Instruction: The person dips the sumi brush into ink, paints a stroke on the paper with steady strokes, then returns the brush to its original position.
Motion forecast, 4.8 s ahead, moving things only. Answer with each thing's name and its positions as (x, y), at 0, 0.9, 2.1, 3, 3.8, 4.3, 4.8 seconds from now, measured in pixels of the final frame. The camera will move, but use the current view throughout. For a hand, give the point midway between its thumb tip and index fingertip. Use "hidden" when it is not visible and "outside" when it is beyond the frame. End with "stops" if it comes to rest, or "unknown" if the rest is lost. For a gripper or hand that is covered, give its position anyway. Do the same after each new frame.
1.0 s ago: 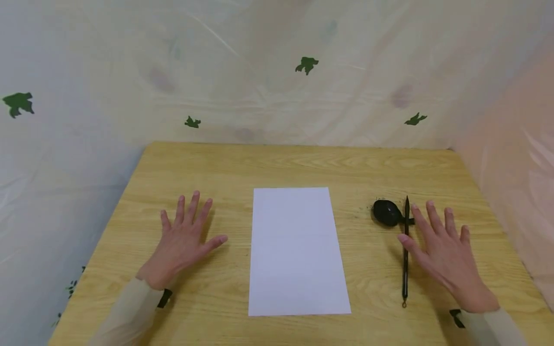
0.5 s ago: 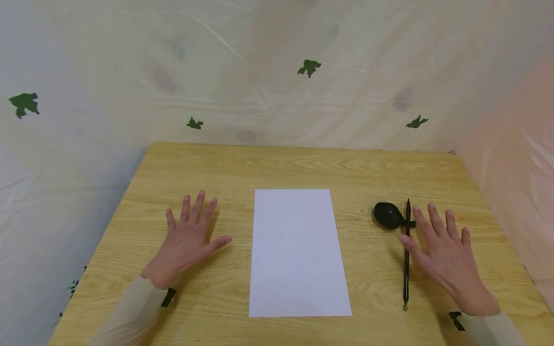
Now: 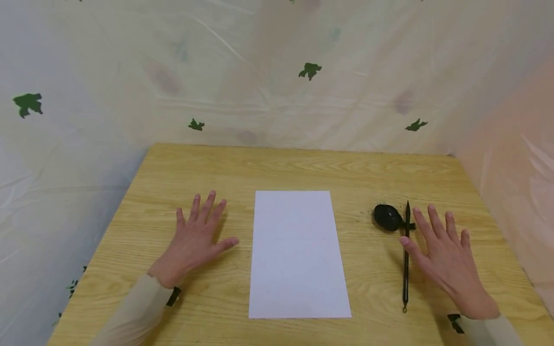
left hand: (231, 221) (256, 237) (259, 245) unknown

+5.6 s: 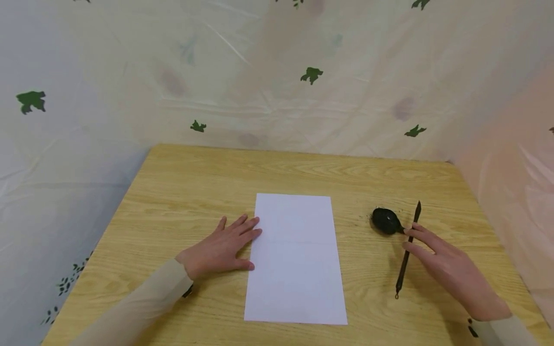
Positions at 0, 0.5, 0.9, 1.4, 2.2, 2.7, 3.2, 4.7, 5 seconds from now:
black sumi brush: (409, 246) (424, 239) (446, 229) (453, 213) (444, 206) (442, 206) (448, 208) (454, 213) (449, 211)
right hand: (411, 250) (423, 235) (432, 218) (444, 208) (438, 205) (438, 207) (439, 206) (449, 209) (447, 208)

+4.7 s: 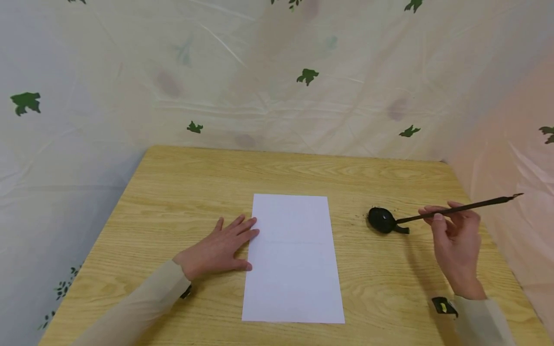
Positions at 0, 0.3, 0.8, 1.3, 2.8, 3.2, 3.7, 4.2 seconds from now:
black sumi brush: (448, 211) (444, 210) (443, 209) (451, 207) (372, 201) (347, 202) (320, 208) (301, 211)
right hand: (444, 207) (441, 207) (441, 208) (443, 207) (365, 201) (341, 204) (315, 210) (296, 214)

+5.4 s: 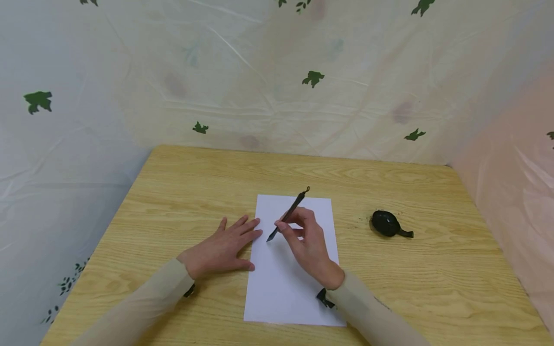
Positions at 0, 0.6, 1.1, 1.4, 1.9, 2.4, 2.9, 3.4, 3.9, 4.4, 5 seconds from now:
black sumi brush: (287, 216) (284, 218) (283, 218) (283, 218) (283, 218) (286, 219) (288, 219) (291, 219) (294, 219) (297, 219) (300, 219)
right hand: (283, 219) (282, 220) (281, 221) (281, 221) (281, 222) (284, 222) (286, 222) (289, 222) (292, 222) (294, 222) (298, 223)

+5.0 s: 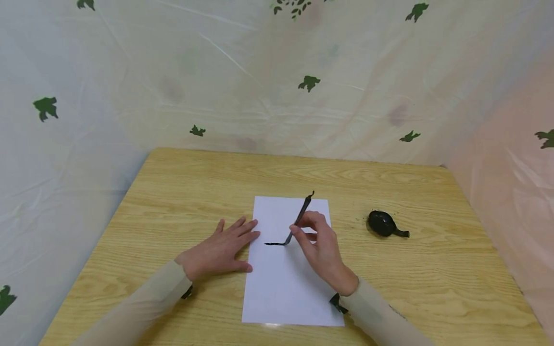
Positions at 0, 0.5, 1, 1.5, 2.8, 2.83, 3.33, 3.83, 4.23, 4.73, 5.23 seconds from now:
black sumi brush: (298, 220) (301, 220) (304, 220) (306, 221) (313, 221) (313, 221) (315, 222) (318, 222) (319, 222) (322, 222) (324, 221)
right hand: (296, 224) (298, 224) (301, 224) (303, 225) (310, 225) (311, 225) (313, 226) (315, 226) (317, 225) (319, 226) (322, 226)

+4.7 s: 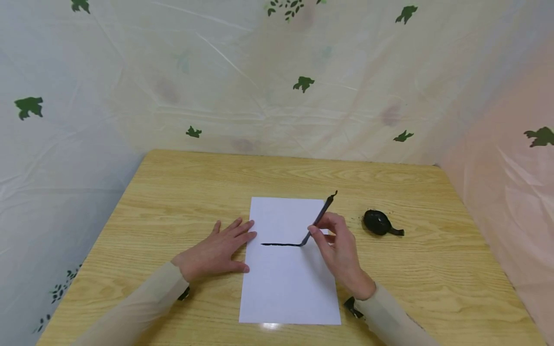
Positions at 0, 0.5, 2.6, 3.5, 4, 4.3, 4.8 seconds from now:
black sumi brush: (318, 221) (320, 220) (332, 221) (337, 222) (339, 222) stops
right hand: (315, 225) (317, 225) (329, 225) (334, 225) (337, 225) stops

